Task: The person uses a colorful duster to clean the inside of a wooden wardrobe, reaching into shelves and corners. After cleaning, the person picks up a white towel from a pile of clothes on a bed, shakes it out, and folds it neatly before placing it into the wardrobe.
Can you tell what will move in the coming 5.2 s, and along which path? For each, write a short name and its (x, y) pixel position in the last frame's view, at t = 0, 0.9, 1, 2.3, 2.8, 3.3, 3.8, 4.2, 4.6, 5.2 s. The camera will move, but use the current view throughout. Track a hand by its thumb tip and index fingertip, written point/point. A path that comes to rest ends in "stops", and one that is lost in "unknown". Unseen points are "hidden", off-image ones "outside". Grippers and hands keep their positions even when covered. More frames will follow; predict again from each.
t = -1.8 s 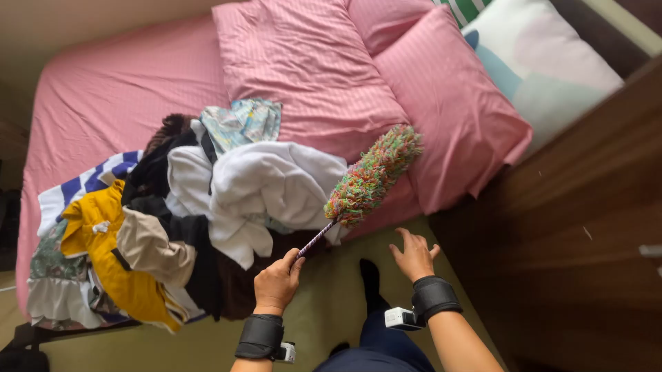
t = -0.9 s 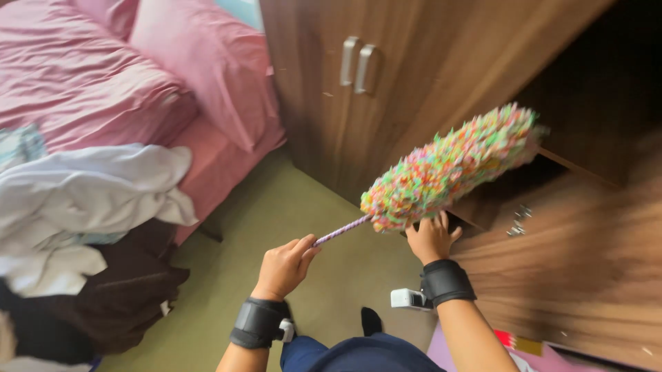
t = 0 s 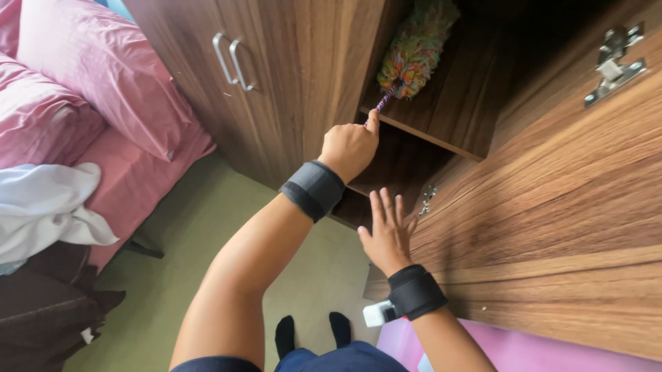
multicolored fluffy duster with purple handle: (410, 64) (446, 138) (414, 165) (448, 80) (576, 34) (370, 13) (403, 42) (406, 62) (462, 94) (314, 220)
left hand: (364, 135)/(370, 107) (329, 213)/(352, 184) (269, 230)/(304, 202) (397, 160)/(398, 129) (485, 129)/(487, 93) (346, 82)/(342, 24) (340, 134)/(343, 97) (363, 139)/(364, 112) (377, 150)/(393, 126) (194, 264)/(207, 249)
right hand: (360, 230)/(374, 193) (368, 244)/(375, 213) (370, 247)/(378, 213) (378, 244)/(392, 209) (376, 219)/(392, 201) (378, 203)/(383, 188) (378, 216)/(384, 200) (375, 234)/(381, 217) (373, 239)/(378, 223) (345, 248)/(351, 228)

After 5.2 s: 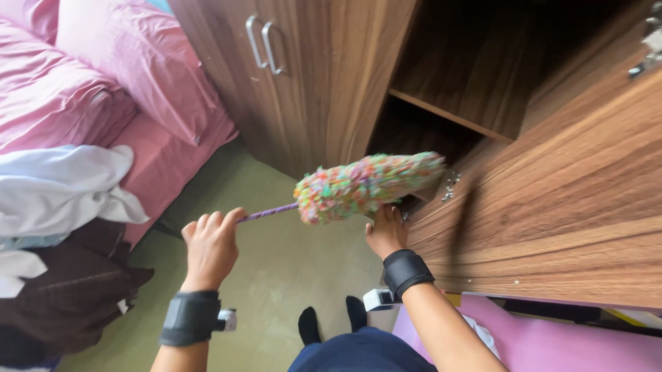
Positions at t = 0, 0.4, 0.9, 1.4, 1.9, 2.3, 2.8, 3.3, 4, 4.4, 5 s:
multicolored fluffy duster with purple handle: (346, 192) (284, 237) (299, 228) (377, 207) (403, 171) (414, 149) (387, 139) (344, 221) (354, 188) (382, 202) (352, 214)
left hand: (234, 227)/(247, 214) (192, 295)/(197, 287) (206, 281)/(210, 275) (311, 247)/(320, 239) (354, 216)/(368, 198) (393, 176)/(388, 183) (373, 178)/(371, 162) (277, 272)/(296, 247) (307, 237)/(310, 230) (329, 241)/(333, 236) (276, 255)/(284, 247)
right hand: (369, 226)/(375, 208) (342, 246)/(337, 218) (343, 245)/(346, 217) (372, 262)/(381, 227) (375, 271)/(381, 239) (372, 267)/(379, 238) (372, 272)/(379, 244) (367, 276)/(370, 252) (368, 280)/(368, 270) (368, 282)/(369, 273) (365, 284)/(366, 276)

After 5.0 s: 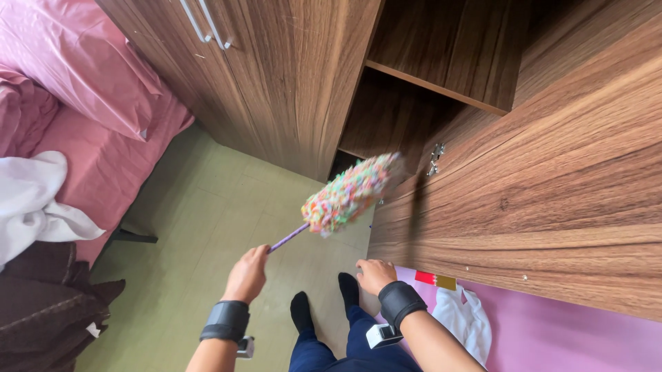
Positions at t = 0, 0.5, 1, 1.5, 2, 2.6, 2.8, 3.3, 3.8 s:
multicolored fluffy duster with purple handle: (337, 204) (404, 155) (415, 120) (369, 87) (360, 112) (370, 141) (381, 158) (320, 211) (465, 209)
left hand: (259, 260)/(267, 250) (342, 216)/(340, 212) (358, 181)/(359, 167) (342, 147)/(337, 134) (335, 160)/(332, 157) (330, 185)/(332, 181) (327, 198)/(332, 189) (254, 242)/(264, 232) (334, 250)/(338, 239)
right hand: (359, 275)/(359, 266) (365, 271)/(365, 263) (364, 270)/(365, 262) (365, 270)/(365, 262) (369, 264)/(369, 253) (369, 267)/(369, 259) (366, 268)/(365, 258) (359, 276)/(359, 268) (368, 286)/(369, 277)

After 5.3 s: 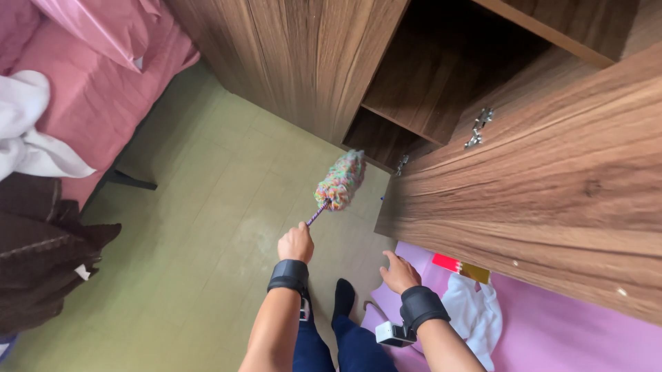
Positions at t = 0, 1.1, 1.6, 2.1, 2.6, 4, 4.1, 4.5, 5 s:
multicolored fluffy duster with purple handle: (336, 187) (370, 176) (356, 149) (383, 150) (392, 189) (354, 207) (339, 194) (321, 167) (301, 137)
left hand: (305, 229)/(302, 230) (342, 213)/(343, 216) (337, 191)/(337, 191) (360, 184)/(359, 184) (349, 234)/(353, 230) (337, 216)/(336, 221) (327, 210)/(327, 216) (288, 184)/(288, 187) (189, 182)/(175, 185)
right hand: (382, 269)/(386, 251) (364, 251)/(366, 246) (361, 256)/(362, 250) (361, 270)/(362, 263) (367, 274)/(368, 266) (370, 273)/(370, 267) (369, 274)/(369, 267) (365, 275)/(364, 266) (359, 259)/(359, 250)

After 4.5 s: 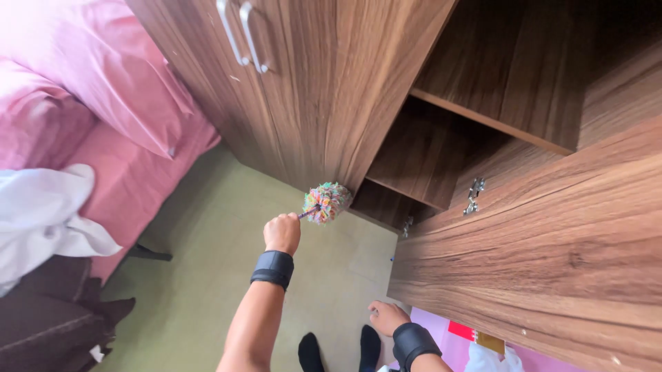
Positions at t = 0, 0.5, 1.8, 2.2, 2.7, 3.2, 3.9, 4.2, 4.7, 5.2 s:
multicolored fluffy duster with purple handle: (323, 204) (300, 169) (556, 67) outside hidden hidden hidden outside (495, 5) (529, 103)
left hand: (290, 221)/(290, 225) (190, 215)/(176, 219) (476, 159)/(486, 126) (602, 102)/(619, 63) outside unknown
right hand: (372, 316)/(370, 307) (365, 298)/(364, 289) (411, 241)/(423, 207) (419, 240)/(431, 214) (429, 216)/(433, 187) (421, 221)/(417, 206) (420, 228)/(412, 221) (419, 229)/(412, 225) (413, 232)/(411, 223) (400, 240)/(401, 227)

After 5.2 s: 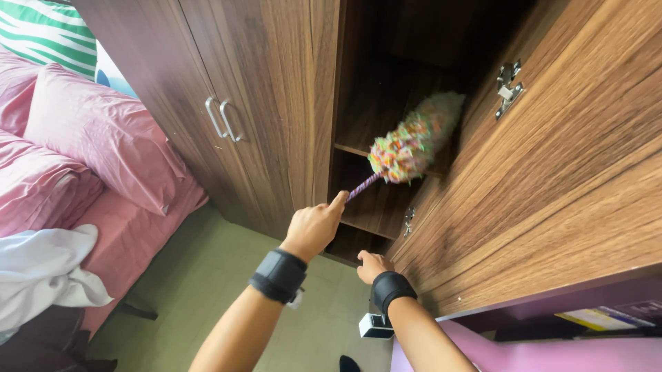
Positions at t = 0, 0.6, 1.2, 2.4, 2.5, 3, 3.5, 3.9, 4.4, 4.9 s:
multicolored fluffy duster with purple handle: (403, 151) (308, 258) (312, 276) (329, 251) (336, 233) (342, 178) (367, 179) (384, 192) (362, 241) (334, 238)
left hand: (339, 208)/(341, 190) (208, 309)/(221, 289) (244, 330)/(242, 331) (269, 300)/(273, 291) (286, 295)/(287, 288) (315, 226)/(310, 219) (356, 198)/(353, 187) (338, 243)/(339, 230) (319, 290)/(319, 282) (295, 297)/(295, 292)
right hand: (360, 267)/(361, 257) (355, 284)/(356, 261) (341, 313)/(339, 291) (348, 327)/(348, 321) (349, 327)/(349, 321) (350, 324)/(349, 319) (354, 326)/(353, 321) (357, 329)/(355, 324) (355, 332)/(355, 327) (359, 329)/(360, 323)

